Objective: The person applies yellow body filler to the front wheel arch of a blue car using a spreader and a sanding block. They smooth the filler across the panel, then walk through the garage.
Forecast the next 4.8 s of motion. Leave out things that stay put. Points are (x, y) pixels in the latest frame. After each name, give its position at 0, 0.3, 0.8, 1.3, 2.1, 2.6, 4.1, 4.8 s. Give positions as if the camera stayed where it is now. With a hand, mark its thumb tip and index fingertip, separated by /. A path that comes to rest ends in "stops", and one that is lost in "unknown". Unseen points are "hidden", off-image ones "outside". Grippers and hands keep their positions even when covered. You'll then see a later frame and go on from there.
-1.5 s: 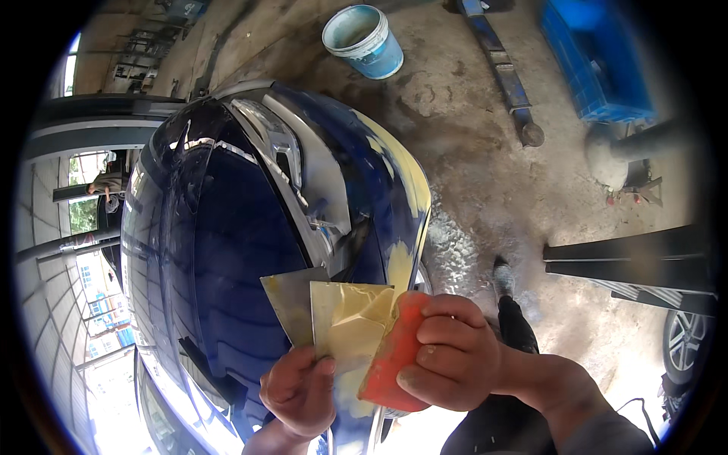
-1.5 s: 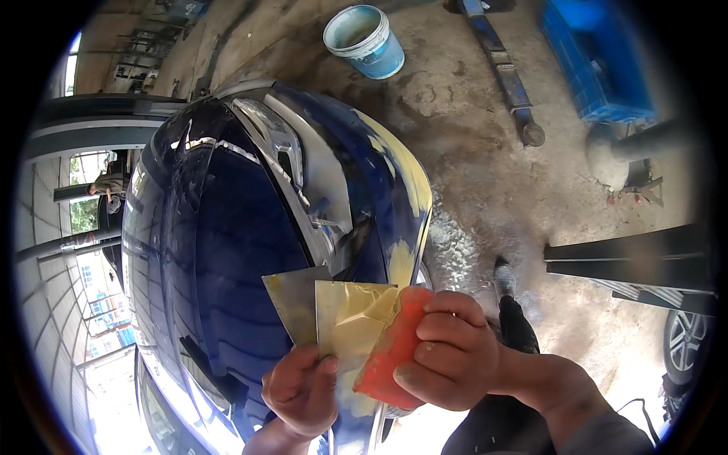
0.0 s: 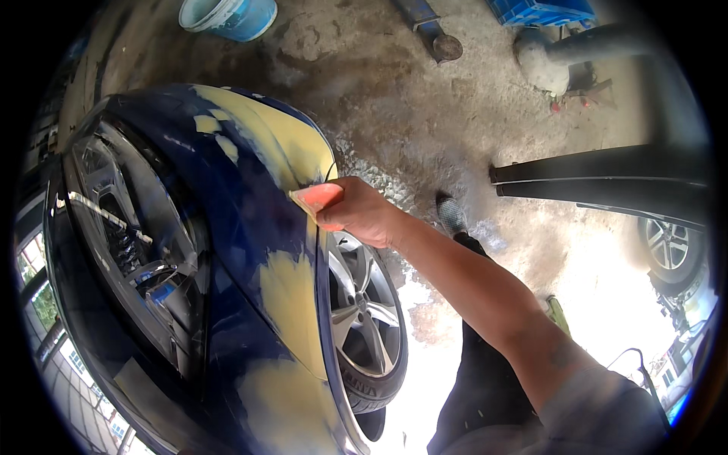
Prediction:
red plastic spreader: (315, 199) (320, 203) (315, 188) (327, 178) (323, 166) (313, 230) hidden hidden
left hand: (200, 418)/(191, 406) (196, 408)/(187, 395) (194, 397)/(185, 384) (189, 390)/(179, 378) (180, 380)/(169, 368) (169, 377)/(158, 366) unknown
right hand: (318, 224)/(308, 212) (326, 220)/(317, 210) (321, 208)/(309, 195) (325, 204)/(317, 192) (327, 185)/(318, 172) (320, 245)/(304, 234) unknown

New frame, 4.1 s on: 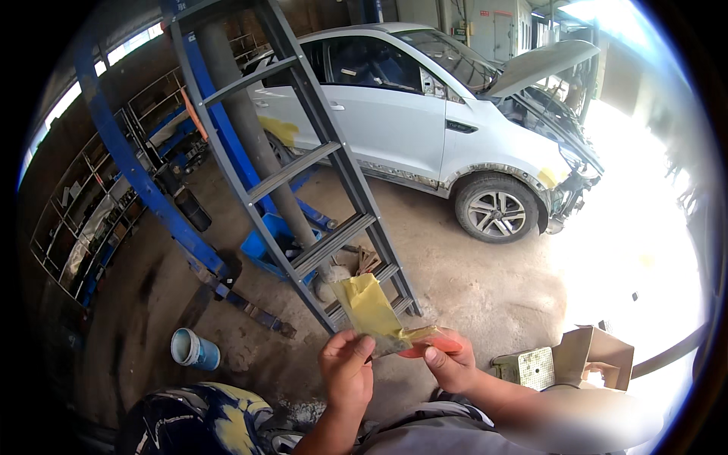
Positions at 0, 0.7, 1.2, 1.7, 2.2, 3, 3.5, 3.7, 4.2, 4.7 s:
red plastic spreader: (430, 342) (561, 224) (583, 211) (647, 214) (648, 209) (659, 191) (656, 169) (650, 161) (651, 150) (650, 142)
metal putty blade coated with yellow filler: (371, 312) (519, 211) (571, 184) (627, 208) (645, 201) (653, 180) (650, 158) (645, 151) (646, 146) (644, 137)
gray metal putty blade: (339, 298) (503, 196) hidden hidden hidden (648, 174) (645, 153) (642, 147) (643, 142) (641, 134)
left hand: (371, 339)/(365, 331) (513, 223)/(510, 220) (565, 187)/(564, 186) (621, 204)/(621, 207) (641, 197)/(641, 200) (651, 178)/(651, 180) (648, 157)/(648, 158) (644, 151)/(643, 151) (644, 145)/(644, 145) (644, 136)/(643, 137)
right hand: (433, 350)/(416, 339) (560, 229)/(547, 225) (583, 209)/(577, 209) (655, 215)/(648, 208) (654, 209)/(650, 210) (663, 192)/(661, 193) (653, 166)/(651, 164) (651, 159)/(648, 159) (650, 148)/(650, 149) (649, 141)/(648, 142)

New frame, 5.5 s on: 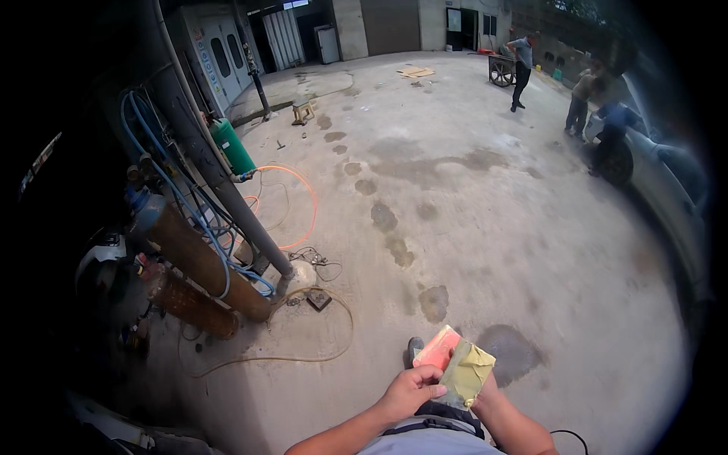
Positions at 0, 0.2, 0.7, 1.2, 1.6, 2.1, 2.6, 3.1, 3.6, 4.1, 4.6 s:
red plastic spreader: (436, 349) (408, 251) (344, 138) (307, 94) (292, 78) (271, 79) (252, 89) (239, 96) (221, 97) (207, 97) (199, 98)
metal putty blade coated with yellow filler: (466, 374) (437, 288) (372, 168) (302, 107) (298, 87) (276, 87) (253, 98) (248, 102) (226, 106) (220, 102) (202, 104)
gray metal putty blade: hidden hidden hidden (326, 106) (308, 89) (280, 84) (272, 87) (253, 94) (229, 99) (221, 100) (204, 103)
left hand: (440, 390)/(443, 382) (420, 302)/(423, 298) (355, 177)/(356, 175) (309, 112)/(305, 112) (303, 91)/(301, 87) (274, 86)/(279, 89) (254, 99)/(255, 98) (243, 103)/(244, 104) (225, 107)/(226, 108) (216, 103)/(217, 104) (207, 104)/(208, 104)
right hand: (461, 350)/(452, 348) (435, 277)/(428, 276) (364, 175)/(358, 180) (334, 104)/(332, 106) (311, 87)/(310, 90) (282, 82)/(282, 84) (275, 84)/(275, 85) (255, 92)/(256, 95) (229, 98)/(232, 100) (221, 101)/(221, 101) (204, 103)/(204, 104)

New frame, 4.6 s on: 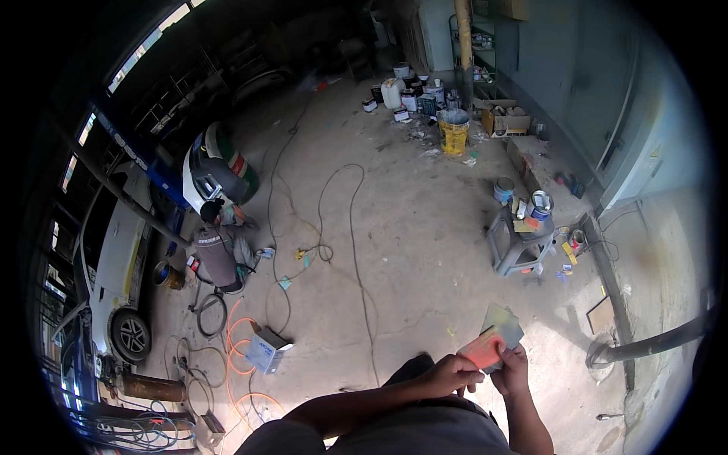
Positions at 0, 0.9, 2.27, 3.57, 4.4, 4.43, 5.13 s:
red plastic spreader: (481, 349) (533, 221) (518, 184) hidden hidden hidden hidden
metal putty blade coated with yellow filler: (502, 324) (538, 244) hidden hidden hidden hidden hidden
gray metal putty blade: (512, 334) (540, 247) hidden hidden hidden hidden hidden
left hand: (481, 376)/(477, 384) (445, 244)/(441, 247) (371, 174)/(370, 177) (316, 137)/(312, 142) (264, 71)/(262, 73) (263, 72)/(260, 73) (247, 82)/(248, 80)
right hand: (504, 345)/(498, 336) (531, 242)/(529, 242) (462, 179)/(464, 180) (388, 89)/(387, 91) (264, 73)/(262, 73) (262, 73)/(259, 73) (247, 75)/(247, 75)

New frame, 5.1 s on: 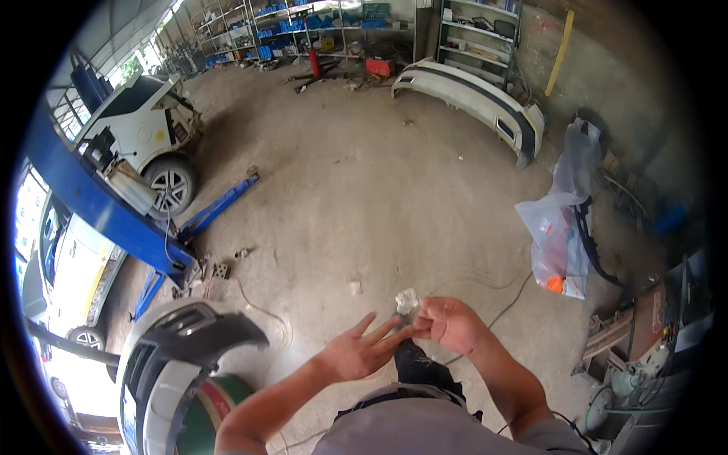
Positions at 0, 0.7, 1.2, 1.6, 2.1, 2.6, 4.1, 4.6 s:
left hand: (381, 357)/(398, 343) (329, 171)/(333, 171) (314, 114)/(320, 113) (294, 86)/(296, 84) (271, 68)/(273, 67) (255, 53)/(257, 53) (227, 45)/(228, 46) (220, 47)/(221, 48)
right hand: (430, 304)/(425, 311) (310, 153)/(314, 160) (298, 89)/(308, 100) (283, 67)/(289, 68) (269, 62)/(271, 63) (263, 61)/(262, 65) (230, 41)/(230, 44) (230, 44)/(231, 46)

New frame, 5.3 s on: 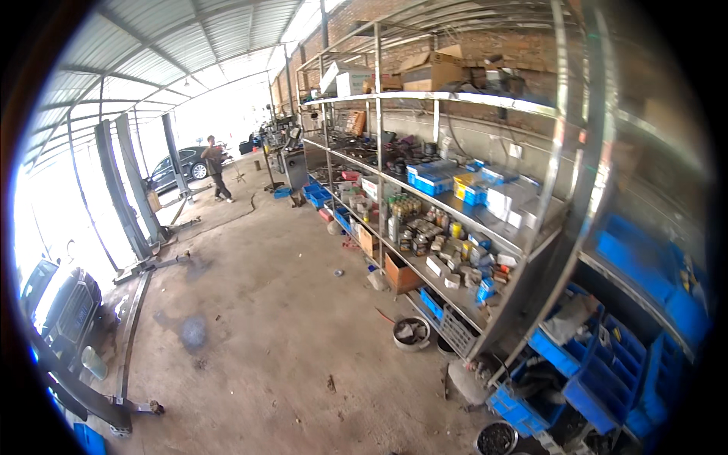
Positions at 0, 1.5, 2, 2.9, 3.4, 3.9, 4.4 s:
left hand: outside (317, 205)/(316, 208) (306, 187)/(306, 189) (298, 164)/(299, 165) (268, 171)/(269, 173) (262, 183)/(262, 185) (251, 157)/(248, 158)
right hand: outside (325, 216)/(324, 223) (311, 191)/(312, 196) (300, 171)/(299, 175) (288, 160)/(288, 161) (281, 151)/(283, 153) (274, 143)/(274, 142)

